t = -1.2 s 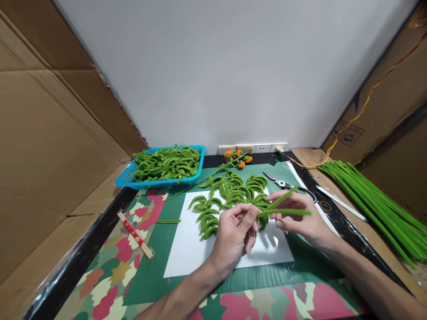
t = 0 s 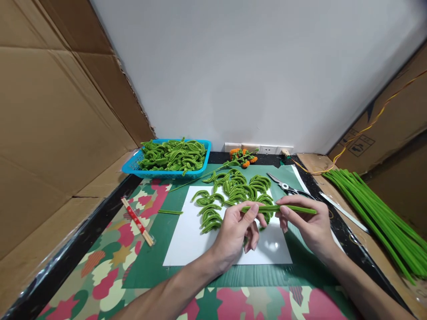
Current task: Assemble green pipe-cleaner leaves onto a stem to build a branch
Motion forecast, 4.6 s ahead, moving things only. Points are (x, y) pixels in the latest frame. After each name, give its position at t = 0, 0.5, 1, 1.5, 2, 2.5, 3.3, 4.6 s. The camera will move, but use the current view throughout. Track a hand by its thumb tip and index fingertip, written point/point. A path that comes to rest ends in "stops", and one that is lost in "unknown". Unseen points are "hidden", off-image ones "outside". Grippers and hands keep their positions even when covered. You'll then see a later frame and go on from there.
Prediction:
green pipe-cleaner leaf: (274, 209) (273, 212) (272, 213) (271, 214) (271, 214) (270, 214) (265, 214) (260, 215)
left hand: (260, 203)/(266, 210) (262, 205)/(266, 209) (265, 208)/(260, 214) (259, 203)/(258, 216) (264, 209)/(260, 214) (263, 206)/(258, 216) (262, 208)/(260, 215) (264, 212)/(261, 217)
right hand: (280, 208)/(277, 206) (277, 215)/(274, 212) (275, 215)/(273, 213) (274, 225)/(270, 215) (276, 215)/(273, 210) (276, 217)/(279, 216) (275, 206)/(276, 221) (271, 216)/(275, 228)

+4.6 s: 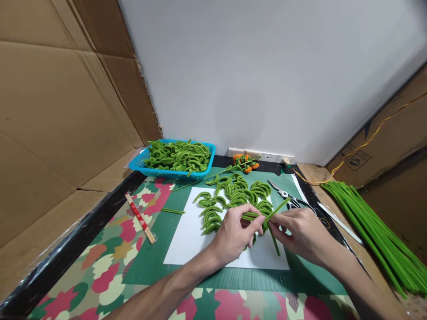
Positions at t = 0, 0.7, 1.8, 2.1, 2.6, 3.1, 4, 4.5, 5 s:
left hand: (266, 215)/(262, 221) (267, 214)/(259, 220) (271, 223)/(262, 228) (263, 205)/(258, 213) (267, 213)/(260, 214) (266, 214)/(259, 217) (257, 213)/(262, 217) (264, 217)/(261, 222) (258, 222)/(263, 230)
right hand: (272, 220)/(275, 232) (273, 222)/(271, 231) (270, 229)/(278, 237) (267, 213)/(268, 217) (268, 214)/(265, 212) (273, 217)/(266, 215) (263, 211)/(264, 219) (280, 226)/(263, 217) (262, 219)/(270, 227)

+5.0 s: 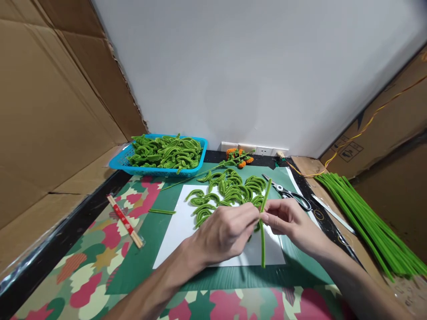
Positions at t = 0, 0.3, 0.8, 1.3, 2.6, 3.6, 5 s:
green pipe-cleaner leaf: (259, 218) (253, 214) (260, 205) (260, 206) (250, 208) (255, 201) (250, 202)
left hand: (253, 221)/(259, 229) (261, 213)/(259, 214) (257, 202)/(247, 215) (250, 210)/(250, 218) (252, 199)/(246, 200) (264, 210)/(255, 217) (256, 201)/(252, 207)
right hand: (257, 218)/(266, 226) (263, 209)/(265, 220) (269, 201)/(276, 215) (263, 203)/(274, 217) (249, 213)/(251, 225) (263, 201)/(257, 195) (259, 202)/(259, 193)

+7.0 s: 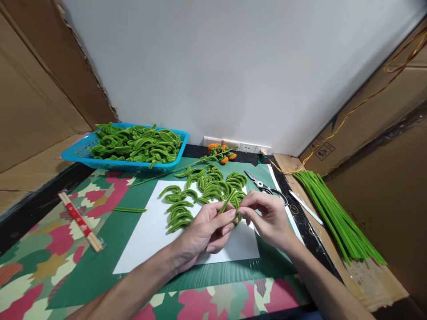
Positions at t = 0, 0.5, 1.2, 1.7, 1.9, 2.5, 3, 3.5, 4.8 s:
green pipe-cleaner leaf: (228, 204) (224, 203) (226, 206) (230, 210) (227, 209) (222, 209) (224, 214) (225, 216) (221, 215)
left hand: (239, 209)/(235, 221) (238, 207)/(230, 217) (243, 215)/(236, 218) (245, 218)/(236, 225) (239, 209)/(235, 214) (233, 206)/(230, 213) (237, 213)/(235, 219) (237, 213)/(237, 223) (238, 210)/(228, 222)
right hand: (237, 211)/(239, 216) (237, 206)/(238, 214) (238, 209)/(233, 209) (246, 199)/(232, 197) (240, 202)/(233, 201) (236, 210)/(234, 213) (236, 205)/(244, 220) (233, 202)/(240, 222) (242, 208)/(231, 207)

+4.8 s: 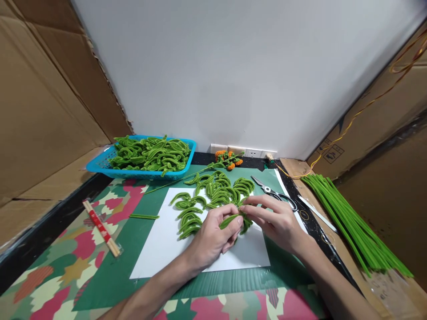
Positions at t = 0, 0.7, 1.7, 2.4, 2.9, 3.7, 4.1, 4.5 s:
green pipe-cleaner leaf: (231, 220) (241, 233) (235, 229) (233, 223) (228, 225) (235, 228) (230, 222) (236, 222)
left hand: (248, 215)/(238, 227) (249, 232)/(240, 237) (253, 229)/(243, 237) (241, 214)/(241, 237) (246, 221)/(239, 228) (243, 215)/(236, 227) (243, 220)/(242, 228) (245, 211)/(240, 227)
right hand: (251, 213)/(240, 212) (253, 232)/(245, 236) (248, 222)/(259, 237) (244, 223)/(247, 237) (246, 221)/(250, 236) (246, 221)/(247, 235) (242, 211)/(252, 229) (248, 220)/(250, 233)

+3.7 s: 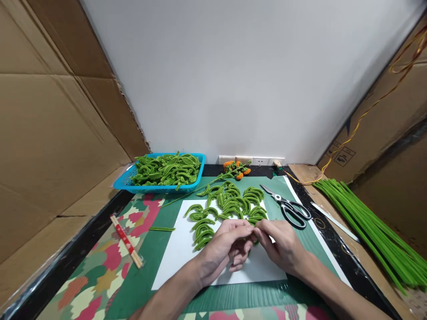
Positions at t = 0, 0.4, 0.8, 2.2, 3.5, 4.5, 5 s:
green pipe-cleaner leaf: (248, 236) (243, 231) (249, 231) (254, 228) (243, 229) (245, 231) (250, 225)
left hand: (255, 223)/(249, 236) (255, 229)/(255, 237) (256, 220)/(253, 236) (251, 233)/(259, 238) (260, 227)/(255, 233) (262, 229)/(251, 237) (259, 225)/(256, 233)
right hand: (258, 230)/(261, 244) (253, 220)/(265, 238) (260, 228)/(264, 242) (255, 217)/(270, 230) (254, 225)/(265, 237) (258, 223)/(263, 235) (261, 215)/(270, 225)

